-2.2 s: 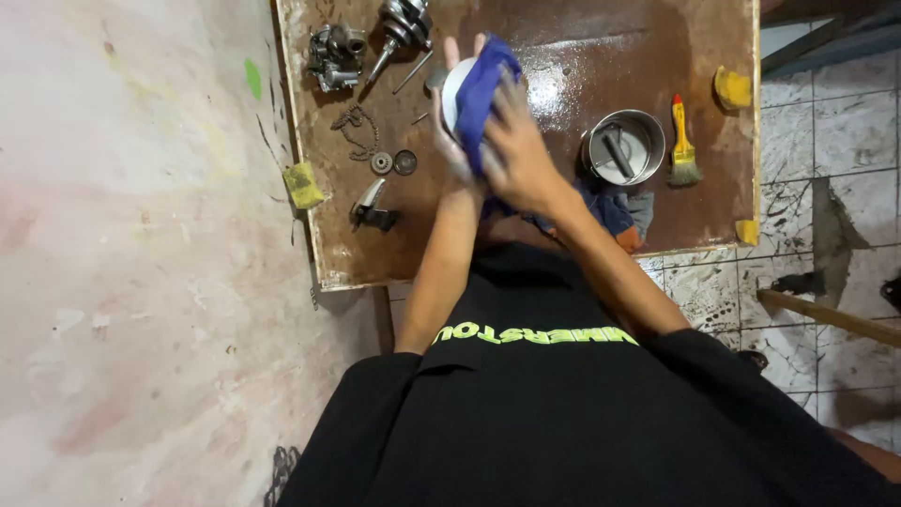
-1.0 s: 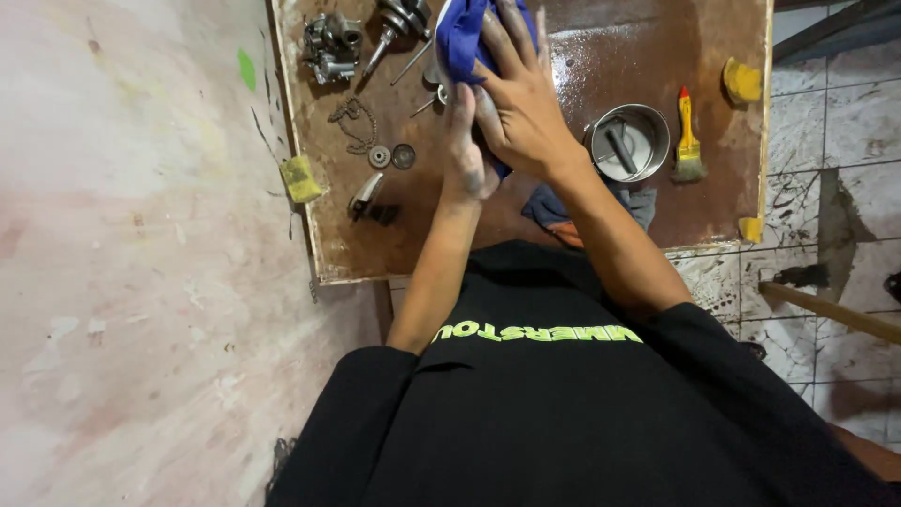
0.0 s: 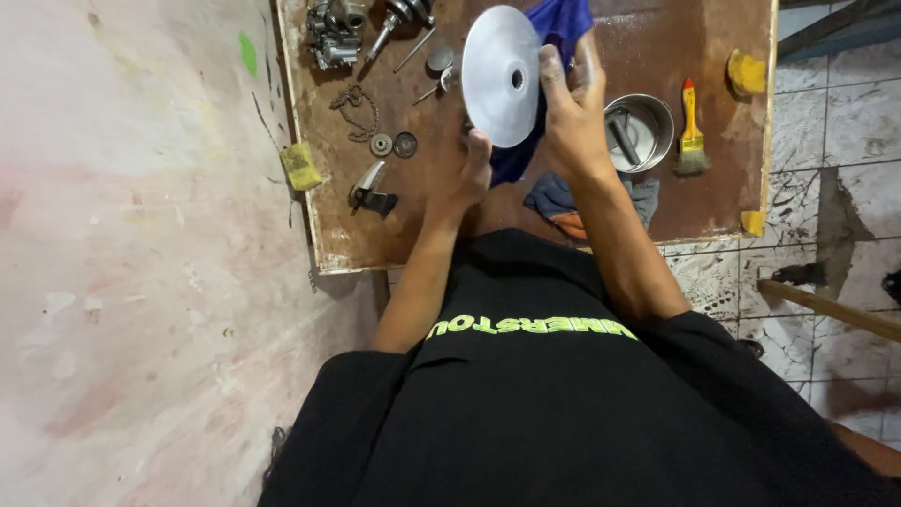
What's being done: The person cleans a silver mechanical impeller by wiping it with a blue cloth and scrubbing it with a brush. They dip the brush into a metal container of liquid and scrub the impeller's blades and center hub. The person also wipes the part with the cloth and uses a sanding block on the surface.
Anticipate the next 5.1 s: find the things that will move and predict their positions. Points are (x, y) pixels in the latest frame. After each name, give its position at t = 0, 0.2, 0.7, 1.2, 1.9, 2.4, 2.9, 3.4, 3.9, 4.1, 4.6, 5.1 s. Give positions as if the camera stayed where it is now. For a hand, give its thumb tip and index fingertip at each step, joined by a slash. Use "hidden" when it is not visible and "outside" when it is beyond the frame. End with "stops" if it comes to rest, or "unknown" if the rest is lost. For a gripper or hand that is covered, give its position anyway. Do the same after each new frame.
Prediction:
silver finned impeller disc: (501, 76) (463, 80) (438, 92) (458, 152) (435, 152) (445, 133) (446, 144) (494, 113) (507, 101) (500, 101) (489, 115) (496, 119)
blue cloth: (549, 63) (527, 72) (551, 134) (581, 163) (552, 169) (584, 186) (591, 182) (615, 104) (567, 148) (587, 142) (586, 170) (604, 136)
left hand: (476, 137)/(467, 74) (440, 117)/(451, 57) (368, 91)/(427, 41) (414, 145)/(459, 114) (392, 140)/(436, 107) (393, 120)/(444, 87) (397, 126)/(444, 95) (448, 91)/(501, 65) (467, 78)/(513, 52) (459, 85)/(504, 56) (447, 97)/(491, 69) (454, 102)/(499, 74)
right hand: (543, 52)/(556, 2) (514, 87)/(533, 26) (576, 143)/(592, 93) (680, 139)/(650, 124) (602, 134)/(606, 128) (618, 144)/(632, 143) (610, 122)/(620, 120) (648, 73)/(644, 60) (579, 80)/(578, 104) (632, 79)/(626, 79) (635, 109)/(630, 125) (637, 89)/(623, 85)

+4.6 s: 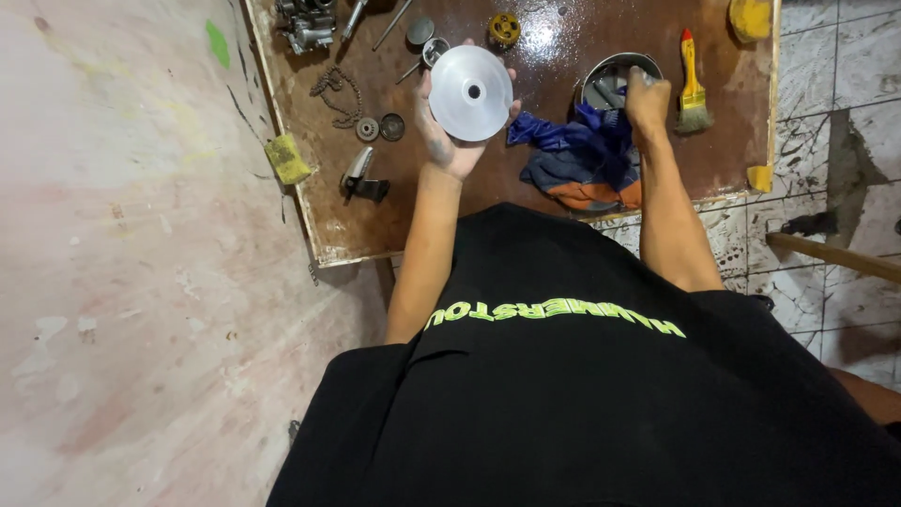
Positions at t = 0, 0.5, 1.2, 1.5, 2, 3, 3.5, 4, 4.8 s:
silver finned impeller disc: (470, 93) (477, 98) (480, 94) (475, 78) (484, 83) (503, 93) (500, 102) (489, 99) (534, 114)
blue cloth: (584, 138) (600, 104) (591, 83) (500, 78) (490, 78) (546, 67) (536, 93) (524, 98) (556, 92)
left hand: (422, 77)/(470, 40) (429, 82)/(478, 46) (428, 81)/(481, 39) (445, 76)/(496, 39) (469, 92)/(505, 65) (450, 75)/(519, 43) (449, 77)/(502, 55) (449, 78)/(505, 58) (494, 82)/(540, 64)
right hand: (635, 67)/(630, 85) (635, 50)/(619, 45) (642, 55)/(631, 37) (487, 132)/(482, 96) (488, 99)/(481, 62) (526, 61)/(540, 28) (541, 53)/(534, 47) (513, 80)/(523, 44) (551, 78)/(549, 60)

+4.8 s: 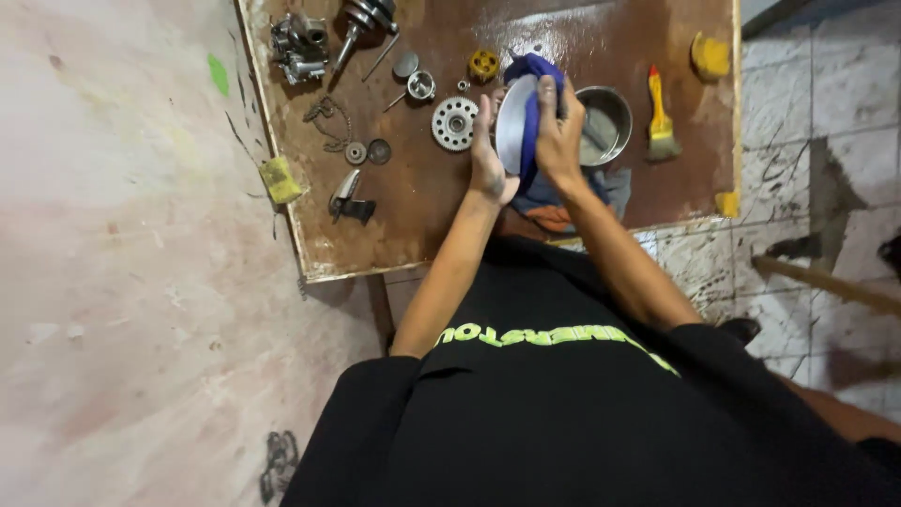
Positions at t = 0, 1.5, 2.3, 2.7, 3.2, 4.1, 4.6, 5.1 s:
silver finned impeller disc: (515, 127) (480, 150) (511, 146) (491, 147) (497, 152) (445, 170) (432, 147) (457, 129)
blue cloth: (535, 106) (507, 143) (550, 114) (570, 158) (558, 166) (528, 192) (510, 192) (503, 188)
left hand: (476, 97)/(519, 80) (450, 130)/(484, 109) (460, 135)/(506, 96) (421, 146)/(484, 94) (429, 156)/(486, 107) (385, 174)/(451, 110) (383, 174)/(415, 114) (413, 172)/(431, 142)
right hand: (529, 92)/(527, 76) (513, 175)/(510, 150) (547, 129)/(540, 105) (611, 134)/(572, 132) (586, 142)/(567, 158) (535, 186)/(526, 179) (512, 214)/(502, 166) (497, 222)/(487, 175)

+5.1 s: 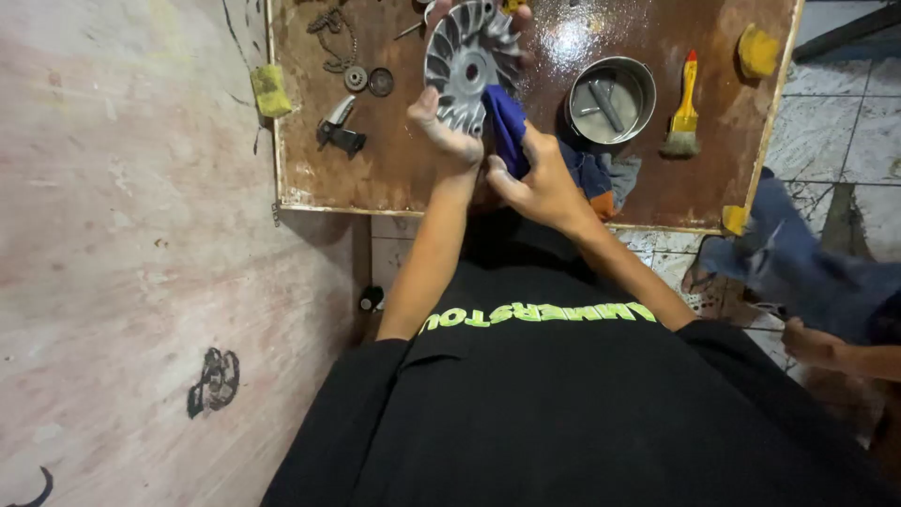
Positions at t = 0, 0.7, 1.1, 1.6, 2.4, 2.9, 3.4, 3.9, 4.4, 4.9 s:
silver finned impeller disc: (472, 68) (500, 63) (503, 71) (475, 77) (485, 91) (485, 89) (456, 82) (443, 90) (461, 102) (462, 100)
blue cloth: (507, 127) (514, 107) (526, 108) (502, 125) (548, 131) (558, 140) (542, 139) (567, 153) stops
left hand: (415, 103)/(441, 78) (467, 66)/outside (460, 77)/outside (431, 101)/(458, 5) (423, 85)/(471, 16) (423, 74)/(476, 15) (401, 64)/(449, 15) (385, 75)/(436, 39) (403, 83)/(451, 48) (407, 83)/(451, 54)
right hand: (493, 163)/(493, 109) (511, 149)/(511, 90) (518, 141)/(529, 101) (509, 154)/(508, 114) (555, 126)/(544, 81) (572, 126)/(554, 97) (554, 140)/(550, 105) (576, 124)/(604, 102) (610, 104)/(628, 93) (613, 113)/(623, 105)

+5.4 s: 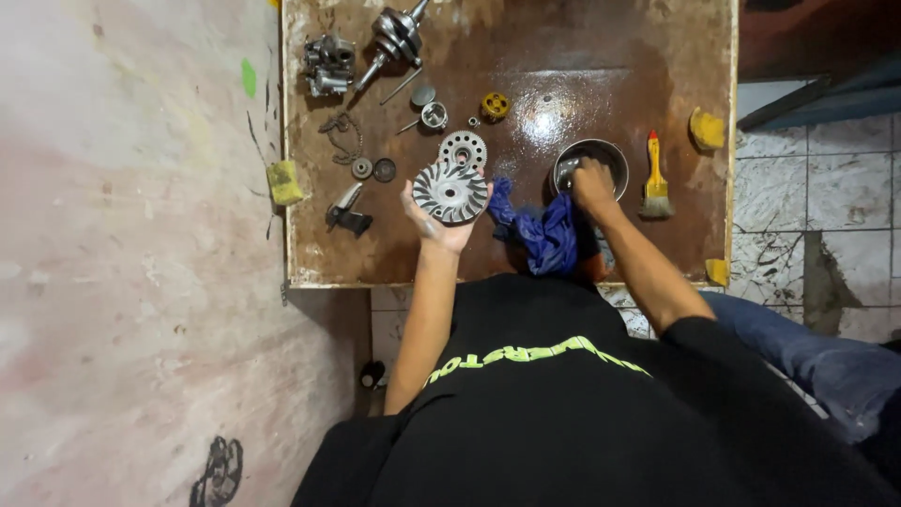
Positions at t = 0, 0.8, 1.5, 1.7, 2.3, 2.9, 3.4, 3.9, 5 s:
silver finned impeller disc: (449, 192) (448, 191) (444, 191) (456, 190) (540, 174) (507, 160) (489, 160) (483, 150) (490, 144)
dark sandpaper sheet: (570, 169) (601, 163) (568, 150) stops
narrow dark sanding stick: hidden hidden hidden (585, 144) (617, 138) (594, 162) (585, 172) (588, 153) (474, 184)
left hand: (406, 180)/(448, 154) (404, 182)/(438, 156) (402, 182)/(437, 156) (410, 173)/(457, 149) (514, 129)/(571, 139) (467, 133)/(516, 118) (446, 132)/(501, 116) (437, 130)/(484, 100) (444, 128)/(505, 100)
right hand: (580, 178)/(582, 174) (620, 159)/(617, 155) (583, 164)/(587, 164) (584, 145)/(586, 142) (603, 129)/(613, 133) (599, 175)/(601, 168) (576, 186)/(587, 174) (589, 153)/(595, 150) (508, 187)/(497, 158)

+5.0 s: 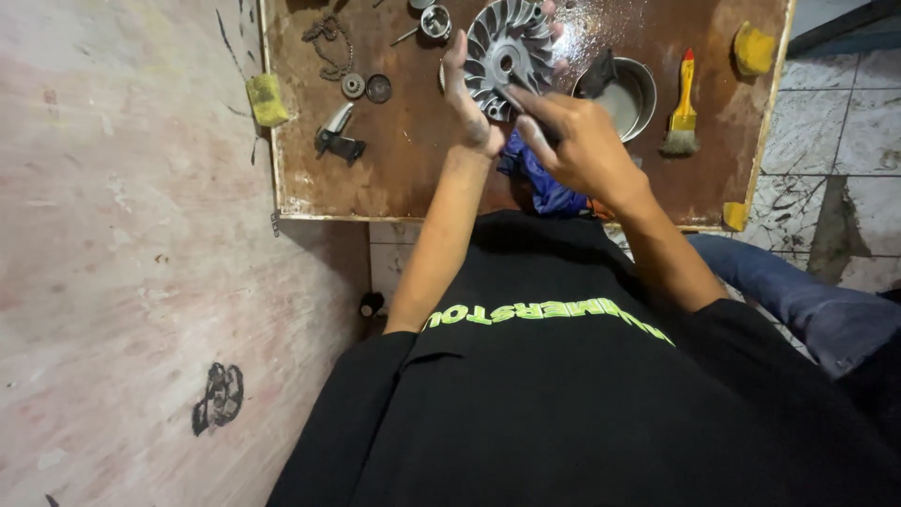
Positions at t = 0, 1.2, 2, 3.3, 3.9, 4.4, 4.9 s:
silver finned impeller disc: (507, 59) (477, 58) (473, 61) (474, 52) (470, 48) (478, 50) (477, 62)
narrow dark sanding stick: (527, 108) (532, 112) (528, 114) (531, 100) (529, 103) (522, 83) (512, 79)
left hand: (452, 36)/outside (425, 68)/(464, 27) (420, 68)/(450, 10) (423, 58)/outside (410, 47)/outside (414, 51)/outside (413, 56)/outside
right hand: (526, 116)/(516, 78) (526, 116)/(539, 104) (525, 115)/(527, 98) (530, 104)/(531, 76) (514, 99)/(525, 86) (514, 100)/(526, 89) (515, 115)/(504, 73)

